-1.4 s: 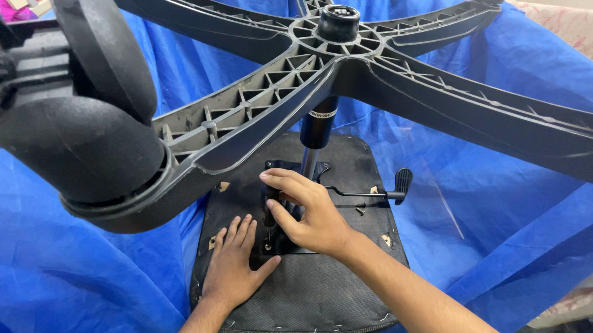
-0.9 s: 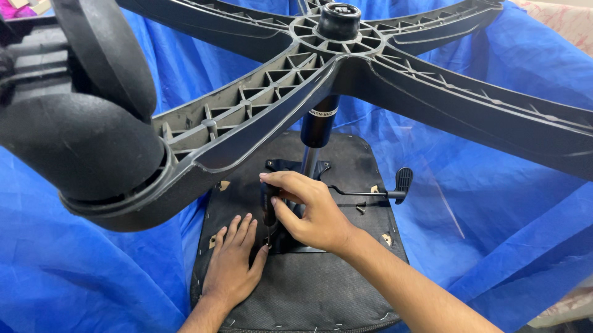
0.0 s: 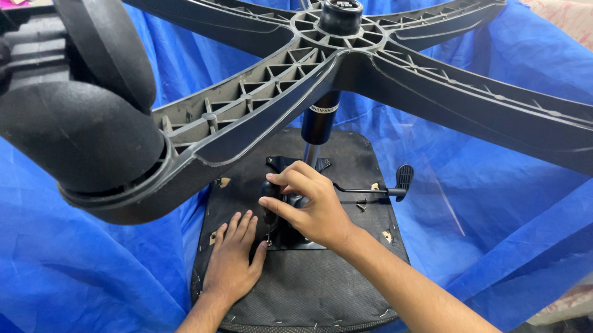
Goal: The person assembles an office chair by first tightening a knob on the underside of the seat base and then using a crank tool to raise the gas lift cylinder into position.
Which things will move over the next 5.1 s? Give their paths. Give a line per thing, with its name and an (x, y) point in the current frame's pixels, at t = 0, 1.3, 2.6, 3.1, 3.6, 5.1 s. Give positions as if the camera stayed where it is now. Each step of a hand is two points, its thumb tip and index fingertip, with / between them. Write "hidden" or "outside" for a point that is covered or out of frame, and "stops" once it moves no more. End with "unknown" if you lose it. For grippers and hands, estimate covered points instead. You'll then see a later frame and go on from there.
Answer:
left hand: (264, 243)/(252, 213) (282, 256)/(253, 213) stops
right hand: (264, 202)/(267, 180) (283, 201)/(260, 182) (276, 201)/(263, 177) (282, 200)/(258, 180) (265, 203)/(266, 182) (270, 202)/(257, 181)

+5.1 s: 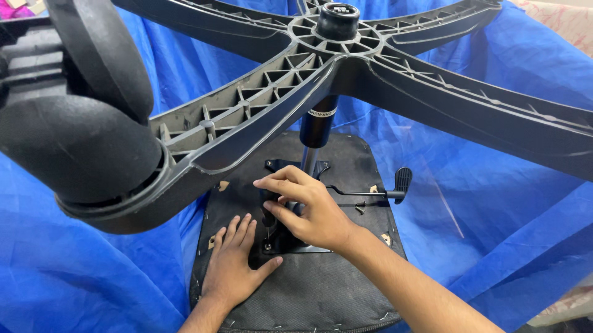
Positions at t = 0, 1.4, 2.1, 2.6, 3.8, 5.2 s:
right hand: (269, 206)/(255, 185) (284, 207)/(256, 185) (271, 211)/(252, 180) (283, 214)/(251, 184) (273, 205)/(252, 183) (281, 206)/(258, 185)

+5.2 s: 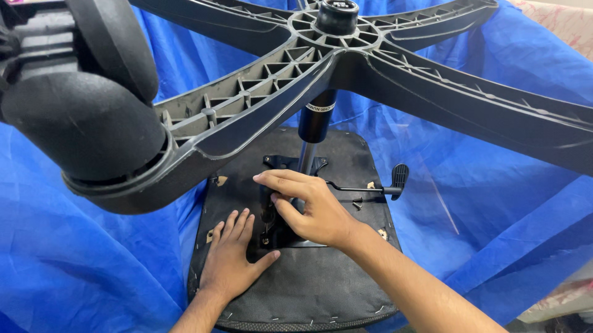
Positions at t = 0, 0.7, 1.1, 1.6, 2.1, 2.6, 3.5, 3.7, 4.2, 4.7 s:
right hand: (280, 199)/(257, 178) (280, 203)/(254, 185) (279, 202)/(255, 184) (265, 205)/(261, 184) (264, 205)/(268, 178) (282, 202)/(258, 174) (257, 215)/(254, 195) (269, 207)/(256, 180) (276, 206)/(255, 175) (284, 203)/(257, 177)

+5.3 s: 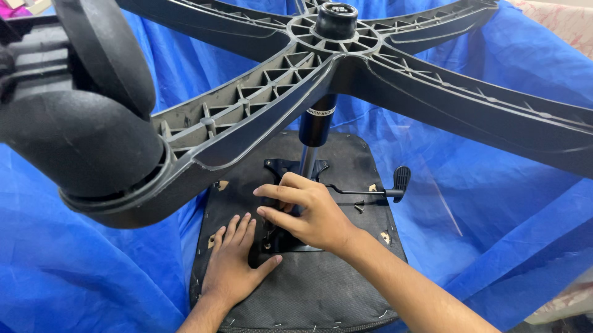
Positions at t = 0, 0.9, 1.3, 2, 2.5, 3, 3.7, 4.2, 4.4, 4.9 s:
right hand: (263, 215)/(256, 193) (277, 210)/(259, 179) (284, 212)/(256, 183) (257, 217)/(255, 193) (257, 219)/(257, 188) (277, 210)/(254, 182) (262, 217)/(256, 194) (268, 216)/(253, 190) (278, 215)/(256, 187) (287, 209)/(260, 181)

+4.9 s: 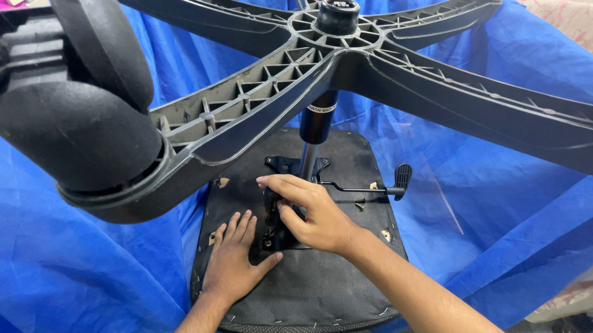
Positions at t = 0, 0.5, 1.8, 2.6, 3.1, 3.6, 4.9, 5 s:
right hand: (287, 207)/(260, 179) (276, 209)/(259, 184) (257, 216)/(254, 189) (280, 203)/(256, 180) (265, 206)/(253, 189) (274, 204)/(256, 181) stops

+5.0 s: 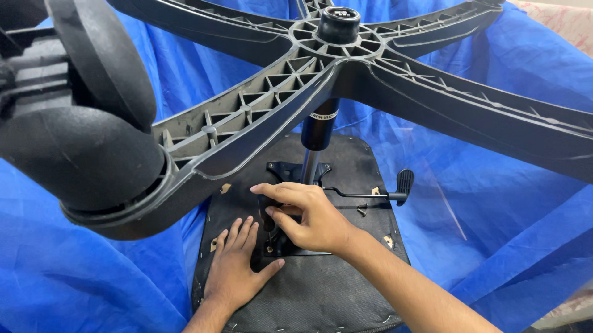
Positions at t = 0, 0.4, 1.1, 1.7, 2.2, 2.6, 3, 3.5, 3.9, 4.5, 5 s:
black-handled screwdriver: (267, 214) (269, 214) (277, 211) (317, 174) (354, 162) (358, 205) (385, 231) (386, 235) (384, 233) (379, 232) (367, 228)
left hand: (284, 261)/(253, 220) (284, 261)/(254, 220) (276, 253)/(266, 224) (271, 250)/(267, 225) (270, 248)/(266, 224) (275, 250)/(257, 220) stops
right hand: (272, 212)/(253, 189) (276, 211)/(257, 189) (273, 219)/(265, 186) (310, 179)/(321, 139) (343, 159)/(355, 120) (344, 198)/(352, 193) (363, 215)/(367, 209) (362, 220)/(366, 217) (359, 219)/(364, 212) (359, 223)/(363, 213) (346, 222)/(351, 213)

